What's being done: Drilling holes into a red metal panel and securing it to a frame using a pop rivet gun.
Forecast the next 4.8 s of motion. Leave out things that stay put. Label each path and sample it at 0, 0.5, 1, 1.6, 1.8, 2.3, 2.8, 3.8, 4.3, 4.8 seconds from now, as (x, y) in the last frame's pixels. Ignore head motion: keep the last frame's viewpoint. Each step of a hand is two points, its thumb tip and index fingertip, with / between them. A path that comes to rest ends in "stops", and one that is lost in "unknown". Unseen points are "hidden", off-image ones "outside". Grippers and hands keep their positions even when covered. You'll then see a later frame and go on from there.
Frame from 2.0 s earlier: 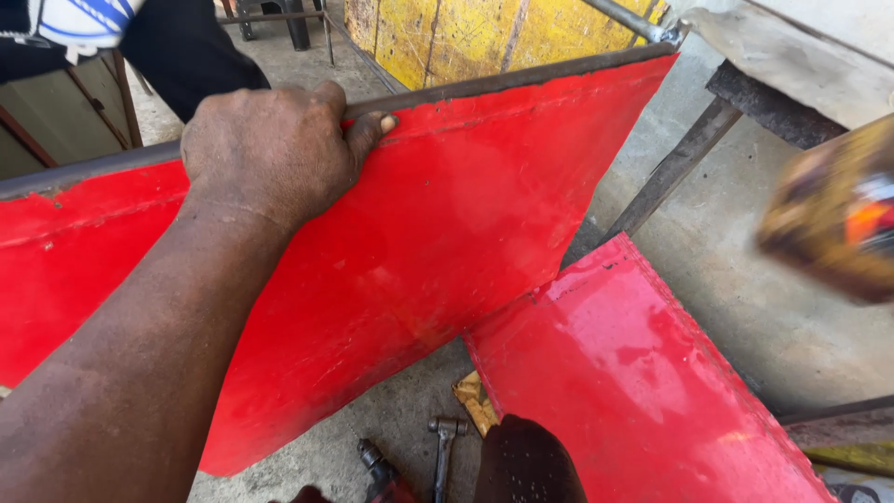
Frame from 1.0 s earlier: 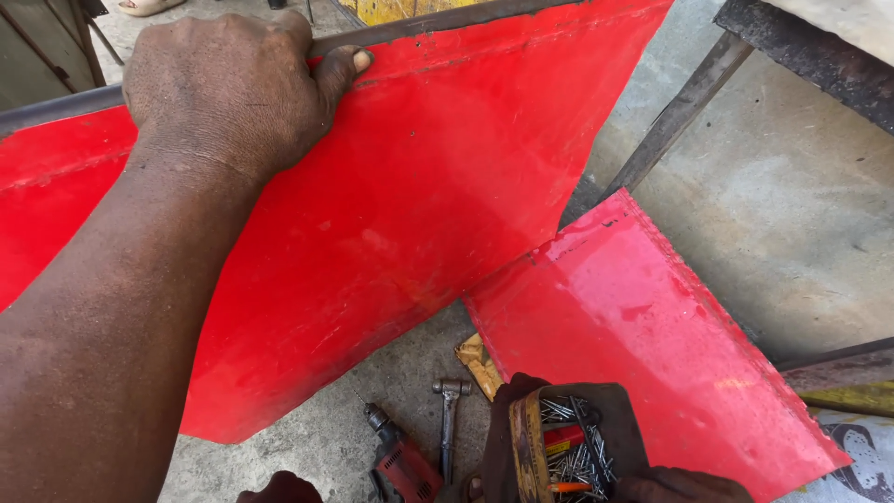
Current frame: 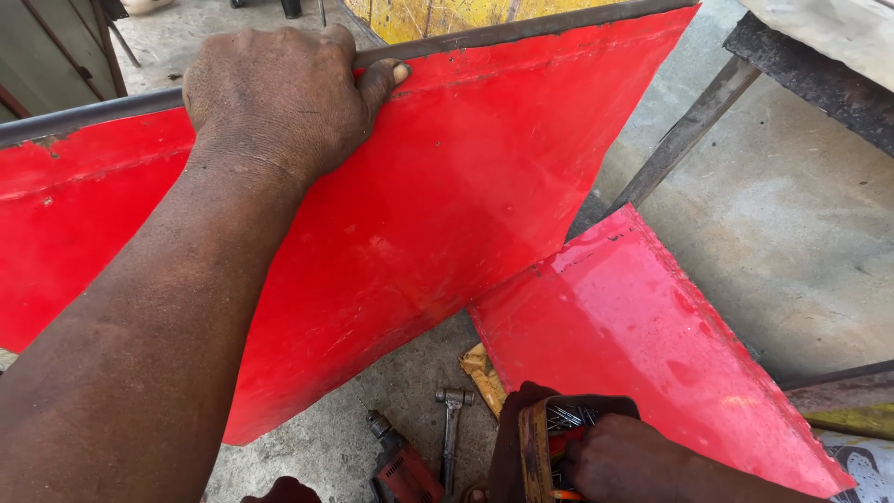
silver pop rivet: hidden (585, 447) (600, 423) hidden hidden hidden hidden hidden hidden hidden
silver pop rivet: hidden hidden hidden hidden hidden hidden hidden (666, 276) (638, 255) hidden
left hand: (398, 66)/(330, 61) (403, 62)/(327, 77) (404, 64)/(319, 79) (402, 63)/(321, 86) (402, 65)/(328, 67) (403, 64)/(325, 72) (397, 62)/(322, 69) (394, 63)/(309, 72) stops
right hand: (588, 479)/(602, 476) (587, 446)/(568, 452) (607, 402)/(598, 408) (589, 487)/(605, 479) (597, 484)/(610, 488) (609, 485)/(609, 476) (608, 481)/(626, 475) (663, 264)/(675, 252) (645, 266)/(643, 233) (609, 420)/(580, 417)

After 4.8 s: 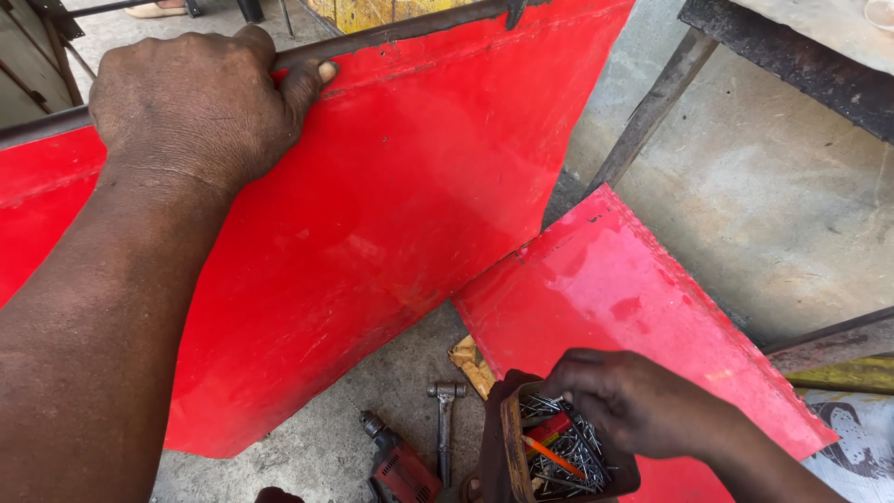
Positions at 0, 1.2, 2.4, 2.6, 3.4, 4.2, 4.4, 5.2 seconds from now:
silver pop rivet: hidden hidden hidden hidden hidden (595, 413) (597, 409) (443, 93)
right hand: (574, 399)/(546, 399) (575, 459)/(585, 455) (588, 441)/(612, 443) (599, 457)/(621, 453) (557, 414)/(563, 418) (592, 408)/(592, 414) (596, 407)/(596, 412) (440, 98)/(453, 92)

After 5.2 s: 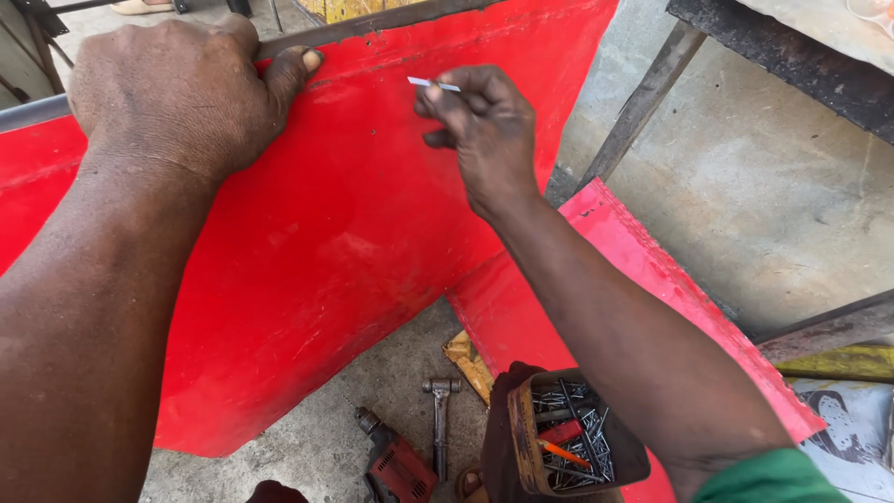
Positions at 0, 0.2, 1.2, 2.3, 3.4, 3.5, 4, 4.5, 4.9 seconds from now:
silver pop rivet: (433, 84) (396, 57) (378, 52) (371, 45) hidden hidden (372, 43) hidden hidden
left hand: (314, 48)/(230, 75) (315, 48)/(231, 73) (317, 52)/(238, 66) (301, 264)/(309, 281) (242, 419)/(259, 392) (239, 419)/(260, 391) (232, 416)/(250, 386) (333, 363)/(338, 352) (344, 58)/(357, 31)
right hand: (430, 88)/(443, 82) (400, 61)/(407, 57) (388, 62)/(397, 76) (369, 50)/(364, 71) (371, 45)/(369, 70) (372, 45)/(374, 75) (379, 51)/(386, 74) (396, 49)/(402, 70) (387, 45)/(407, 66)

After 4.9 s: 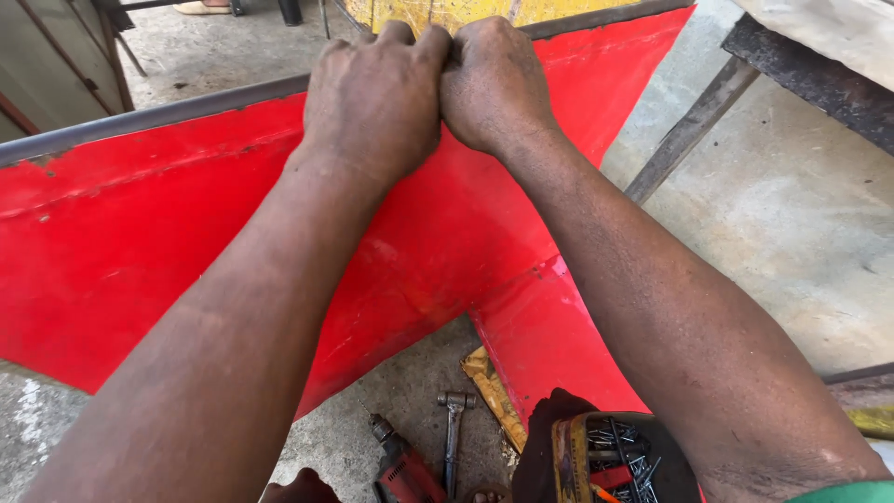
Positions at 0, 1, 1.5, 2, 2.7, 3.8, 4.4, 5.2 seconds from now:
white pop rivet gun with blue handles: hidden hidden hidden (531, 129) (514, 209) (485, 179) (488, 179) (490, 171)
left hand: (417, 83)/(430, 58) (431, 69)/(446, 65) (429, 68)/(441, 71) (419, 81)/(440, 80) (438, 65)/(454, 68) (427, 74)/(448, 75) (423, 80)/(441, 80) (424, 74)/(443, 82)
right hand: (455, 71)/(473, 93) (266, 257)/(254, 165) unknown

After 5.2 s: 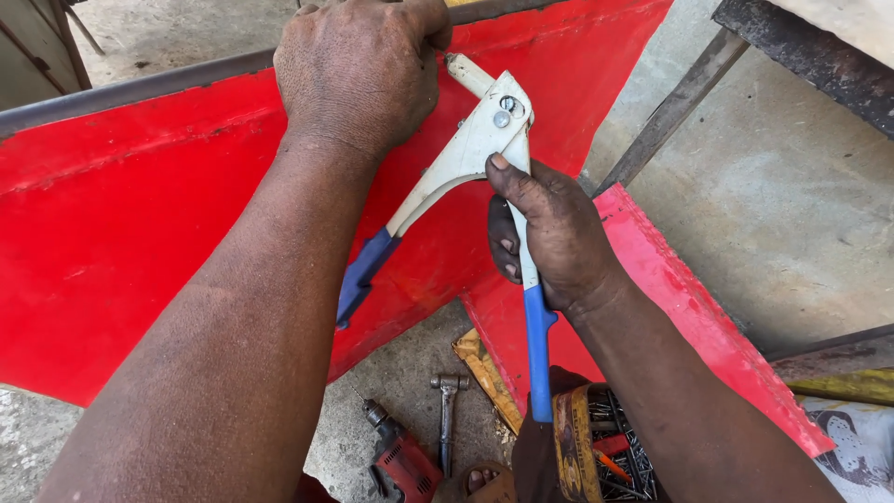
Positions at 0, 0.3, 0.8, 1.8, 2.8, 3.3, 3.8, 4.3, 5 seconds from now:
white pop rivet gun with blue handles: (486, 142) (477, 134) (475, 119) (466, 116) (477, 116) (473, 118) (483, 114) (475, 116) (471, 115)
left hand: (412, 39)/(433, 47) (419, 39)/(435, 43) (406, 63)/(436, 22) (460, 302)/(389, 223) (409, 239)/(413, 244) (437, 288)/(404, 243) (411, 249)/(406, 241) (507, 316)/(388, 230) (442, 290)/(412, 244)
right hand: (492, 162)/(504, 196) (479, 151)/(497, 181) (465, 136)/(486, 164) (418, 109)/(443, 113) (450, 145)/(456, 127) (409, 119)/(428, 151) (493, 120)/(477, 121) (439, 163)/(440, 168) (407, 134)/(414, 174)

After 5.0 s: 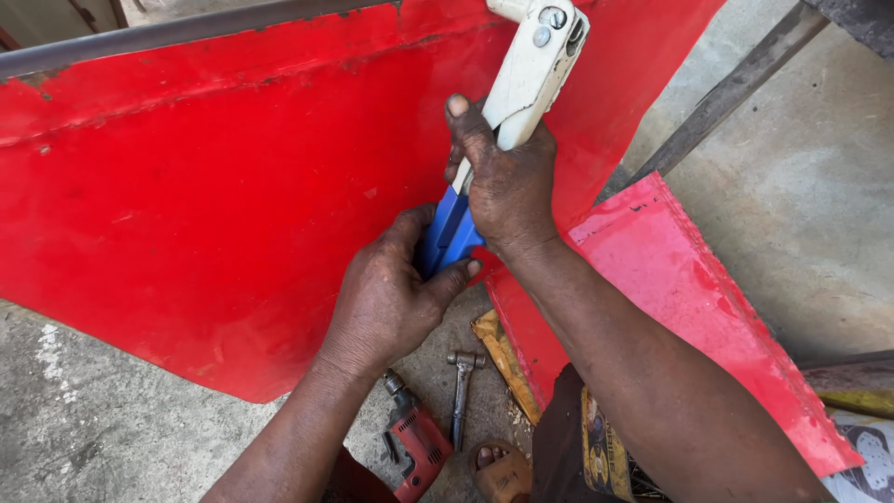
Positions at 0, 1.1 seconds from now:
left hand: (474, 270)/(445, 220) (535, 298)/(440, 204)
right hand: (454, 100)/(457, 145) (479, 114)/(472, 127)

